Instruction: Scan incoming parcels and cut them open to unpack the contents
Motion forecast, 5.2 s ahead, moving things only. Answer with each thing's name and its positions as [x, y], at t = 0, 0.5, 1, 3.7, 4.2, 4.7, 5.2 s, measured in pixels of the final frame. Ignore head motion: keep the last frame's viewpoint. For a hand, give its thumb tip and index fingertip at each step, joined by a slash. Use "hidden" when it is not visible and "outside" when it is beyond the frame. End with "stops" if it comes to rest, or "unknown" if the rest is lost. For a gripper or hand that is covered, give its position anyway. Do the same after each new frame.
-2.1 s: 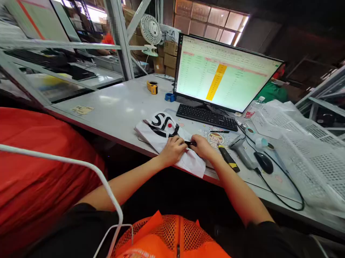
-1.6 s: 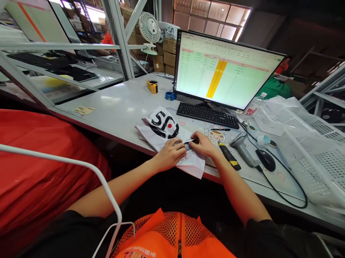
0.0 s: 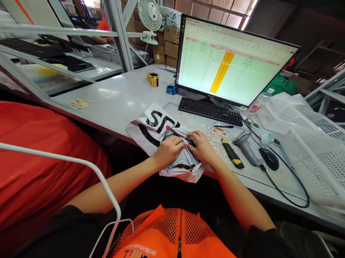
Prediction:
white SPX mailer bag: [164, 141] [163, 139] [158, 139] hidden outside hidden hidden
white and yellow plastic pouch: hidden hidden hidden hidden hidden [183, 154] [188, 159]
left hand: [184, 145]/[185, 146] [183, 155]/[184, 159] [183, 159]/[181, 161] unknown
right hand: [187, 145]/[186, 138] [186, 143]/[186, 142] [180, 142]/[180, 131] unknown

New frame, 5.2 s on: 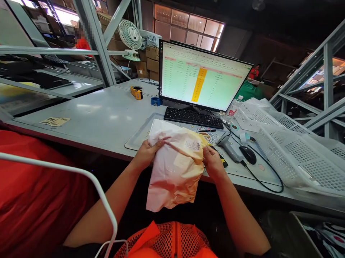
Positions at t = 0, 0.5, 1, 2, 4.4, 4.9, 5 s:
white and yellow plastic pouch: [175, 165] [163, 168] [166, 169] [166, 173] hidden hidden hidden
gray handheld barcode scanner: [230, 147] [230, 148] [229, 140] [228, 137] [229, 144] stops
left hand: [165, 141]/[167, 138] [166, 135]/[161, 136] [168, 135]/[165, 138] [162, 137]/[160, 141] unknown
right hand: [206, 147]/[200, 149] [218, 140]/[221, 138] [224, 145]/[226, 147] [222, 131]/[226, 128] [270, 168]/[269, 165] [259, 149]/[258, 147] [257, 148]/[257, 145]

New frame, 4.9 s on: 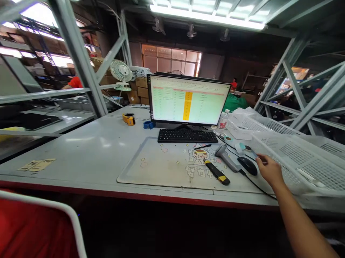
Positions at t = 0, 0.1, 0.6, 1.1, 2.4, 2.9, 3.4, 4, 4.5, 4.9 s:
white SPX mailer bag with red print: hidden hidden [134, 178] [172, 179] [175, 189] [177, 187] [176, 191] [174, 189] stops
gray handheld barcode scanner: [226, 158] [226, 158] [226, 158] [226, 158] [225, 155] [220, 150] [223, 153] [225, 156] hidden hidden
right hand: [257, 159]/[255, 157] [255, 158]/[254, 155] [241, 163]/[241, 155] [241, 164]/[241, 158] [222, 161]/[223, 155] [220, 157]/[227, 163] unknown

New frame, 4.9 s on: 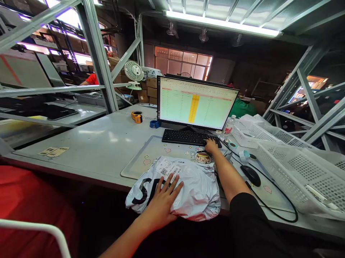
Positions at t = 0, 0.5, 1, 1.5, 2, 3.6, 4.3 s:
white SPX mailer bag with red print: [175, 188] [174, 183] [158, 149] [152, 157] [160, 170] [151, 183] [162, 200]
black and yellow utility knife: [220, 183] [220, 183] [216, 169] [177, 178] [211, 173] [217, 182] [217, 182]
left hand: [175, 213]/[183, 183] [167, 198]/[177, 183] [145, 147]/[145, 144] [137, 155]/[138, 153] [158, 165]/[159, 154] [174, 193]/[170, 199] [160, 197]/[164, 181]
right hand: [208, 145]/[205, 140] [207, 149]/[204, 146] [217, 168]/[213, 162] [179, 173]/[172, 168] [211, 173]/[209, 166] [168, 155]/[169, 153] [174, 162]/[170, 164]

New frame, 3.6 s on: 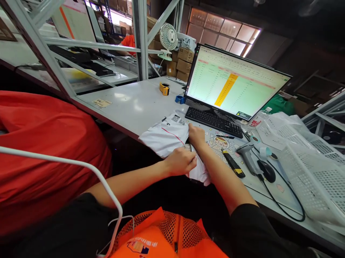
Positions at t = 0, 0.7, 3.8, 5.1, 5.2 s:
white SPX mailer bag with red print: [174, 147] [180, 163] outside stops
white and yellow plastic pouch: hidden [185, 162] [187, 146] [181, 142] [182, 142]
left hand: [194, 160]/[189, 163] [180, 159]/[185, 149] [169, 144]/[170, 139] [189, 157]/[188, 142] [188, 158]/[187, 143]
right hand: [191, 129]/[191, 128] [195, 136]/[191, 137] [226, 134]/[224, 145] [219, 150]/[218, 156] [223, 148]/[222, 153]

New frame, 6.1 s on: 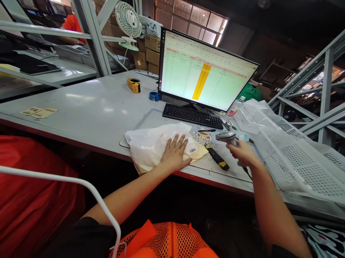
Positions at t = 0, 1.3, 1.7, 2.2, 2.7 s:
gray handheld barcode scanner: hidden [227, 141] [233, 146] stops
left hand: [191, 158]/[187, 139] [191, 158]/[191, 147] [190, 158]/[191, 147] [189, 150]/[192, 140] [165, 117]/[160, 107]

